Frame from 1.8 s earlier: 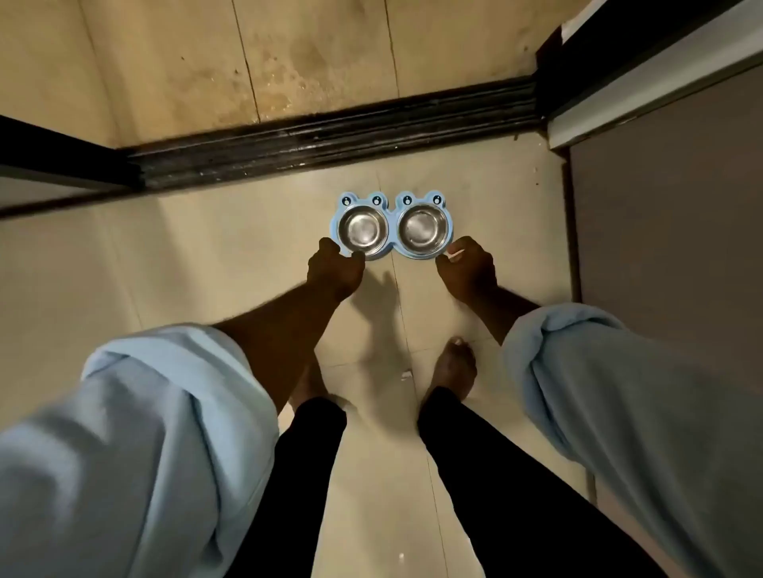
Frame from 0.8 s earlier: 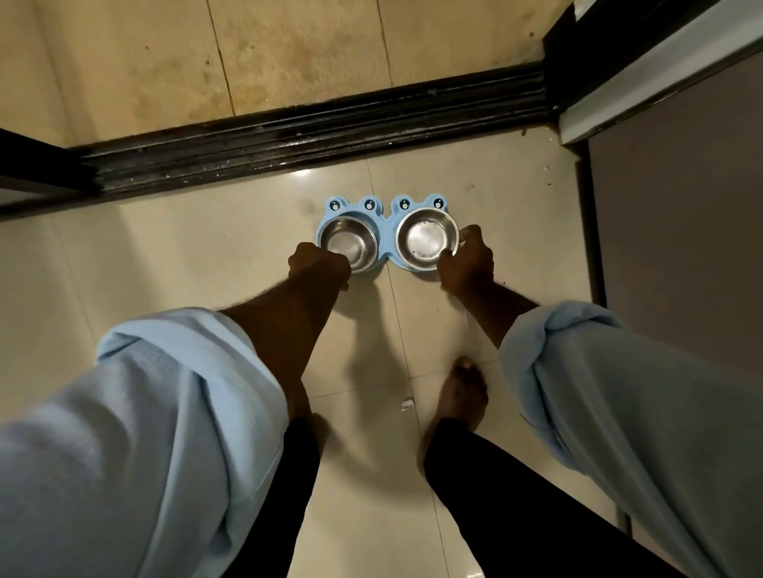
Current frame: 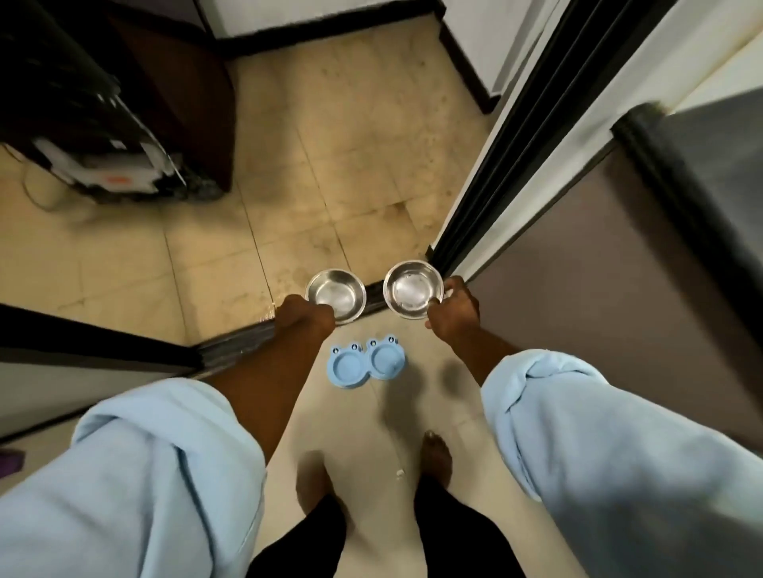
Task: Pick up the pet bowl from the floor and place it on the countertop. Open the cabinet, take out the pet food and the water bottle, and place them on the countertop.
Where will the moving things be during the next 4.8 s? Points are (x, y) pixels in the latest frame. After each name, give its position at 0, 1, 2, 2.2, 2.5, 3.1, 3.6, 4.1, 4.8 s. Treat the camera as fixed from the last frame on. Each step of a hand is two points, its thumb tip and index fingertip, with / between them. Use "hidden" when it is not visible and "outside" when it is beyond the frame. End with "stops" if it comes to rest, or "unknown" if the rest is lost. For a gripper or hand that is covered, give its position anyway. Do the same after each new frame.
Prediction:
small steel pet bowl: (335, 296) (728, 151) outside outside outside outside stops
small steel pet bowl: (412, 290) outside outside outside outside stops
left hand: (328, 315)/(308, 314) (690, 155)/(641, 163) outside outside outside outside unknown
right hand: (434, 304)/(438, 293) outside outside outside outside outside unknown

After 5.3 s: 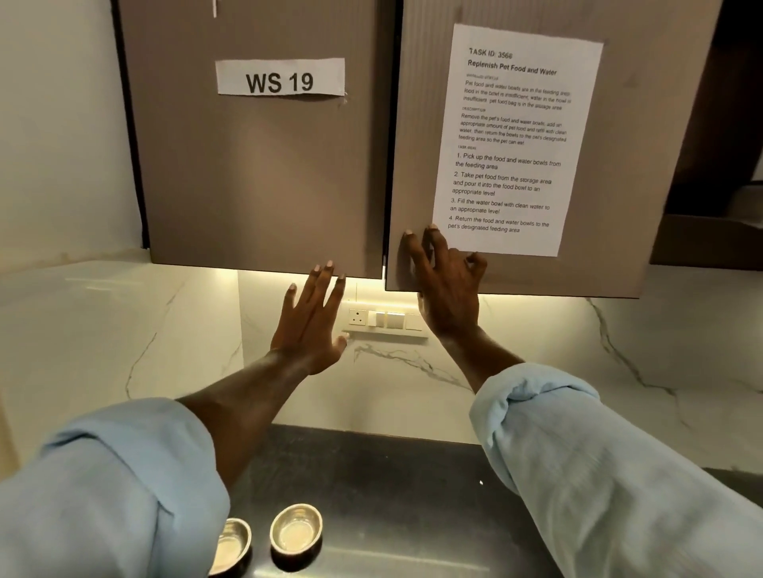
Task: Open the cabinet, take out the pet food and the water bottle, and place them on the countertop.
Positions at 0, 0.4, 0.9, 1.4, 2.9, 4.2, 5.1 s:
brown cabinet door with instruction sheet: (542, 143) (567, 125) (677, 104) outside outside stops
red and black pet food bag: hidden (437, 205) (437, 205) (437, 205) (437, 205) (468, 197) (402, 353)
left hand: (350, 337)/(338, 277) (364, 367)/(352, 298) (422, 370)/(411, 284) (476, 376)/(459, 291) (463, 256)/(442, 214) (442, 217)/(419, 214) (415, 400)/(402, 355)
right hand: (435, 276)/(419, 235) (448, 319)/(472, 249) (605, 341)/(634, 342) outside (492, 244)/(494, 245) (459, 243)/(488, 212) (429, 409)/(454, 349)

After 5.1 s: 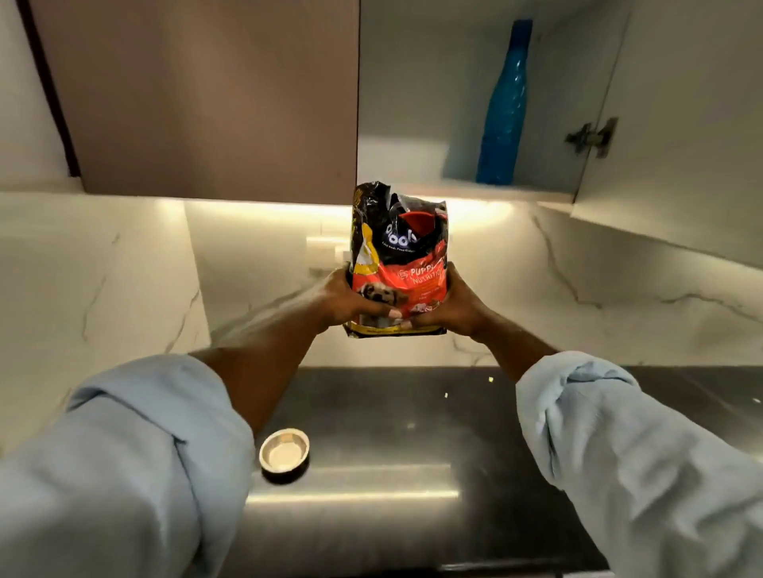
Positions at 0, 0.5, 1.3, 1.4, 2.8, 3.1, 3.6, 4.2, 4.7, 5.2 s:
red and black pet food bag: (398, 262) (376, 390) (365, 391) (365, 392) (365, 400) stops
blue water bottle: (505, 110) (505, 110) (505, 110) (505, 110) (505, 110) (505, 110) (506, 109) (511, 105) (533, 101) (466, 258)
left hand: (401, 315)/(382, 278) (366, 438)/(350, 401) (363, 434)/(340, 404) (361, 440)/(337, 409) (461, 195)/(449, 200) (448, 172)/(434, 164) (436, 178)/(424, 187) (436, 175)/(425, 185) (441, 197)/(427, 189) (411, 315)/(406, 283)
right hand: (410, 326)/(428, 272) (383, 444)/(398, 391) (373, 432)/(383, 390) (375, 433)/(387, 391) (492, 205)/(494, 206) (510, 161)/(519, 153) (475, 140)/(519, 124) (481, 142)/(518, 128) (496, 156)/(537, 129) (439, 307)/(468, 281)

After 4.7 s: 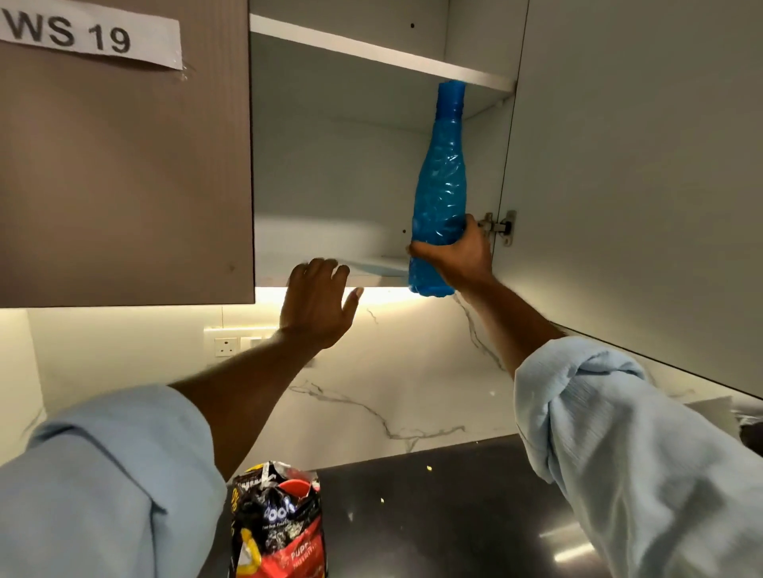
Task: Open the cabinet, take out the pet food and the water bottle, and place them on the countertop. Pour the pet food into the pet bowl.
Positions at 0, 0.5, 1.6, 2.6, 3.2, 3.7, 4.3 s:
blue water bottle: (439, 197) (387, 361) (385, 499) stops
left hand: (355, 288)/(340, 277) (330, 425)/(323, 384) (319, 526)/(304, 487) (274, 509)/(276, 470) (258, 522)/(270, 500) (271, 552)/(280, 532) (272, 574)/(225, 491)
right hand: (409, 246)/(445, 219) (361, 416)/(393, 378) (366, 542)/(390, 505) (330, 572)/(337, 569) (289, 458)/(282, 459) (282, 513)/(282, 481) (267, 526)/(281, 509)

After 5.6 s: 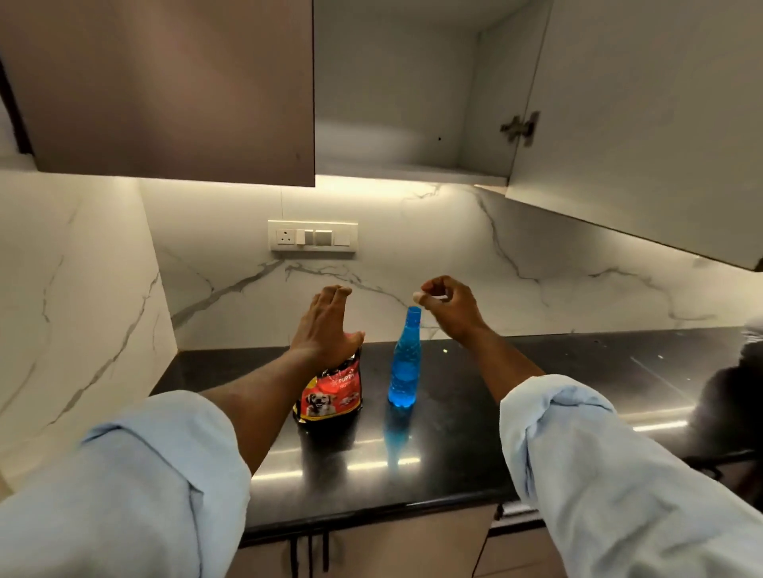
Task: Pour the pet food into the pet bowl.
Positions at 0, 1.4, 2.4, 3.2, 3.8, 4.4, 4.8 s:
brown cabinet door with instruction sheet: (650, 119) (556, 95) (435, 90) (391, 179) stops
red and black pet food bag: (329, 386) (329, 386) (329, 386) (329, 386) (327, 378) (330, 375) (330, 371)
left hand: (364, 333)/(348, 290) (407, 288)/(392, 265) (350, 189)/(354, 221) (328, 277)/(323, 286) (325, 349)/(313, 335) (339, 378)/(320, 332) (326, 387)/(301, 334)
right hand: (419, 297)/(424, 293) (527, 223)/(503, 218) (401, 193)/(395, 207) (337, 283)/(339, 290) (336, 351)/(330, 337) (324, 362)/(329, 361) (329, 353)/(332, 339)

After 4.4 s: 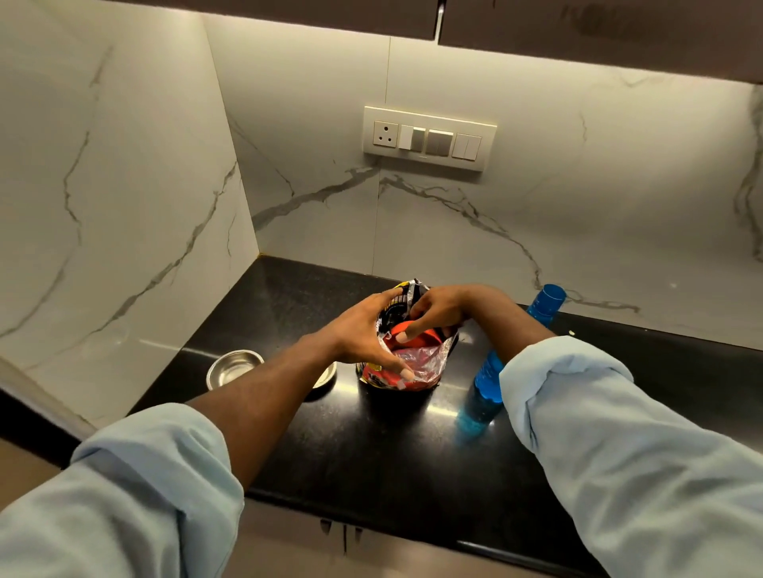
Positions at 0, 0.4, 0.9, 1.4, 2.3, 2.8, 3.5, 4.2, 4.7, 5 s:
red plastic scoop bowl: (411, 335) (414, 310) (410, 314) (418, 302) (405, 243) (284, 291) (253, 352) (240, 349) (231, 345) (230, 339)
left hand: (411, 372)/(402, 289) (392, 371)/(377, 287) (391, 371)/(376, 301) (390, 370)/(376, 302) (351, 346)/(328, 296) (255, 359)/(232, 343) (217, 382)/(214, 390) (208, 389)/(211, 389) stops
right hand: (398, 336)/(407, 326) (408, 322)/(418, 297) (390, 306)/(422, 320) (426, 273)/(442, 307) (434, 223)/(426, 253) (305, 266)/(307, 290) (255, 333)/(274, 340) (230, 343)/(255, 325) (222, 355)/(243, 322) (222, 345)/(245, 316)

